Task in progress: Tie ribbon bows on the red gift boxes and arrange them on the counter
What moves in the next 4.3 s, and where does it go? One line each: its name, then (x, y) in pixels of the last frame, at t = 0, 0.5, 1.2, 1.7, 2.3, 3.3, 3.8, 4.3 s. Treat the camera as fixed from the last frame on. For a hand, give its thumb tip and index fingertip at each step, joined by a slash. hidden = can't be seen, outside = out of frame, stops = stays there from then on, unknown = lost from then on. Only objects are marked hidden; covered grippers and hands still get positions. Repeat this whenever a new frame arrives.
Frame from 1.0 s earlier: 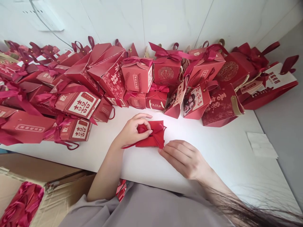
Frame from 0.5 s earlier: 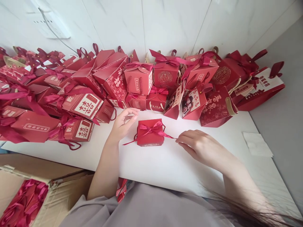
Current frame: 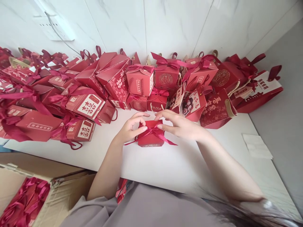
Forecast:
small red gift box with ribbon bow: (151, 134) (150, 134) (150, 133) (151, 137) (154, 140) (154, 135) stops
left hand: (147, 127)/(145, 129) (150, 126)/(141, 130) (145, 144)/(145, 116) (139, 145)/(147, 115) (153, 140)/(145, 134) (151, 138)/(144, 132) (156, 134)/(155, 133) (155, 135)/(155, 135)
right hand: (160, 126)/(157, 124) (156, 127)/(163, 132) (157, 120)/(155, 125) (157, 121)/(164, 131) (161, 133)/(171, 134) (162, 138)/(164, 137) (161, 133)/(168, 137) (162, 130)/(169, 137)

